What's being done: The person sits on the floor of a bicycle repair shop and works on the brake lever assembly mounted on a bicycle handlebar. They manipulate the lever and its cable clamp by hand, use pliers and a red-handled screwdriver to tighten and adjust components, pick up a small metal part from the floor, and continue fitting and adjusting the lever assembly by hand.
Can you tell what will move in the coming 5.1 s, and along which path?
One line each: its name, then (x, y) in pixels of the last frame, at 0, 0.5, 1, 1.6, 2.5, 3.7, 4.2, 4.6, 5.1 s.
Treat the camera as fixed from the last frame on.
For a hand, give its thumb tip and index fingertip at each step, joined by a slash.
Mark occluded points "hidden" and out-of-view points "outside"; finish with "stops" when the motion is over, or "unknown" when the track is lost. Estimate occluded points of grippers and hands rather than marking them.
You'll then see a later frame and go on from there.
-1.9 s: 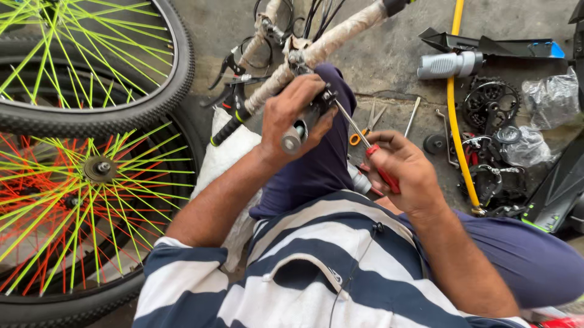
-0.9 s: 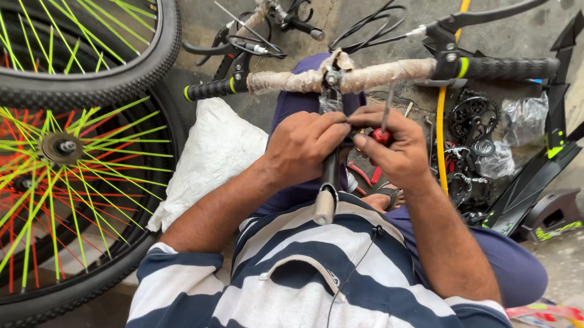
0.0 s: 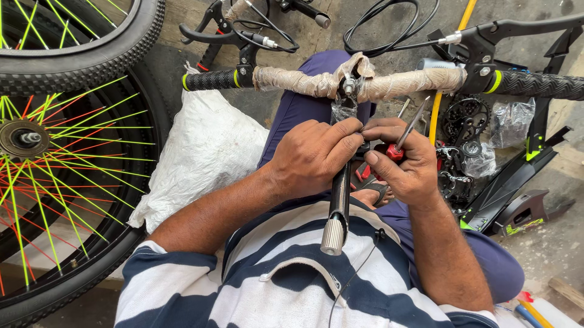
bicycle handlebar with stem and brake levers: (347, 96) (347, 96) (338, 92) (324, 76) (351, 93) (344, 80) stops
red-handled screwdriver: (399, 146) (399, 146) (377, 141) (439, 178) (417, 140) (382, 182) (381, 180) (370, 177) (385, 176)
left hand: (356, 167)/(358, 135) (354, 166)/(361, 138) (338, 164)/(359, 134) (322, 142)/(332, 119) (360, 158)/(369, 134) (364, 135)/(360, 108) (360, 133)/(358, 108) (359, 134)/(359, 111) (362, 134)/(363, 113)
right hand: (369, 157)/(368, 136) (367, 157)/(372, 137) (355, 146)/(358, 132) (372, 127)/(370, 133) (390, 151)/(401, 132) (379, 196)/(391, 175) (376, 196)/(388, 174) (376, 196)/(372, 172) (388, 198)/(389, 175)

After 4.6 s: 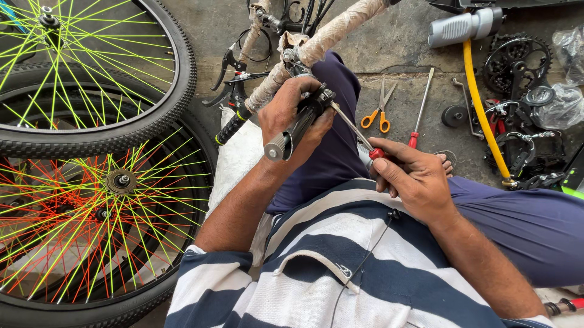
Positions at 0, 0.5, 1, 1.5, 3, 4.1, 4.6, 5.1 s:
bicycle handlebar with stem and brake levers: (296, 66) (297, 64) (295, 62) (293, 61) (298, 52) (295, 56) stops
red-handled screwdriver: (371, 149) (375, 141) (376, 140) (370, 146) (354, 78) (379, 118) (372, 132) (372, 136)
left hand: (331, 108)/(318, 87) (332, 107)/(319, 87) (334, 106)/(320, 86) (332, 104)/(321, 85) (328, 108)/(315, 77) (330, 94)/(317, 78) (326, 96)/(313, 77) (325, 96)/(313, 79)
right hand: (380, 165)/(374, 144) (387, 162)/(376, 138) (384, 149)/(383, 135) (382, 148)/(370, 139) (335, 100)/(331, 73) (378, 132)/(380, 106) (374, 145)/(375, 125) (374, 151)/(375, 130)

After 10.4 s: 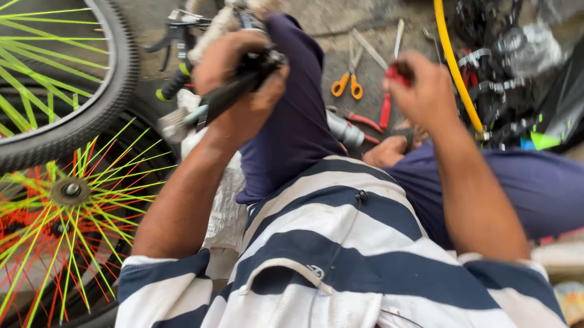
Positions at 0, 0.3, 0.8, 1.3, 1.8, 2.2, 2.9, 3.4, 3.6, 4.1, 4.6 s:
bicycle handlebar with stem and brake levers: (245, 18) (247, 30) (239, 30) (249, 19) (248, 17) stops
red-handled screwdriver: (389, 69) (415, 74) (401, 87) stops
red-handled pliers: (358, 126) (358, 126) (361, 109) (392, 93) (355, 32) (326, 25) (316, 29) (301, 28) (304, 30) (310, 28) (308, 27)
left hand: (280, 67)/(262, 48) (275, 81)/(253, 62) (270, 87)/(238, 71) (291, 79)/(273, 57) (293, 75)/(274, 55) (292, 79)/(272, 58) (294, 80)/(275, 56) (293, 79)/(274, 54) (290, 82)/(272, 56) (290, 81)/(274, 52) (293, 81)/(275, 51)
right hand: (383, 80)/(389, 60) (399, 71)/(414, 57) (352, 113)/(359, 103) (389, 115)/(384, 67) (394, 61)/(382, 21) (384, 38)/outside (373, 38)/outside (360, 43)/outside (360, 42)/outside (364, 43)/outside (364, 40)/outside

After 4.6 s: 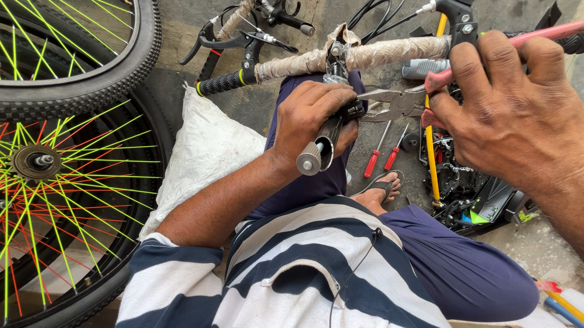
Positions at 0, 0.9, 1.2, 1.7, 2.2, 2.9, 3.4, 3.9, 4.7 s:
red-handled pliers: (429, 99) (430, 102) (434, 104) (430, 92) (433, 102) (429, 97) (429, 104) (427, 107) (370, 163)
left hand: (351, 124)/(352, 97) (352, 125)/(354, 101) (353, 120)/(354, 99) (353, 122)/(354, 99) (354, 123)/(354, 100) (355, 122)/(354, 101) (353, 127)/(356, 102) (352, 127)/(355, 102) (345, 118)/(341, 102)
right hand: (431, 115)/(452, 88) (438, 116)/(457, 91) (439, 112)/(465, 97) (447, 107)/(450, 64) (450, 99)/(478, 93) (446, 109)/(455, 55) (444, 117)/(457, 76) (444, 102)/(465, 88) (360, 174)/(373, 173)

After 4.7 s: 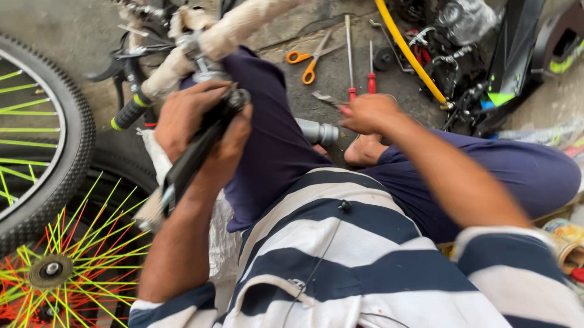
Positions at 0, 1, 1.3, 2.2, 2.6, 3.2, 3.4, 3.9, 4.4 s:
red-handled screwdriver: (371, 73) (363, 79) (363, 59) (307, 134) (308, 134) (310, 131) stops
red-handled pliers: (345, 108) (317, 102) (317, 102) (317, 102) (317, 102) hidden hidden hidden hidden
left hand: (247, 106)/(227, 95) (224, 108)/(205, 93) (247, 100)/(228, 86) (246, 103)/(230, 84) (250, 105)/(232, 83) (249, 107)/(232, 86) (251, 102)/(233, 84) stops
right hand: (338, 126)/(353, 117) (347, 74)/(360, 71) (364, 58)/(359, 41) (317, 150)/(310, 133) (316, 153)/(302, 135) (311, 140)/(304, 127) (317, 148)/(320, 122) stops

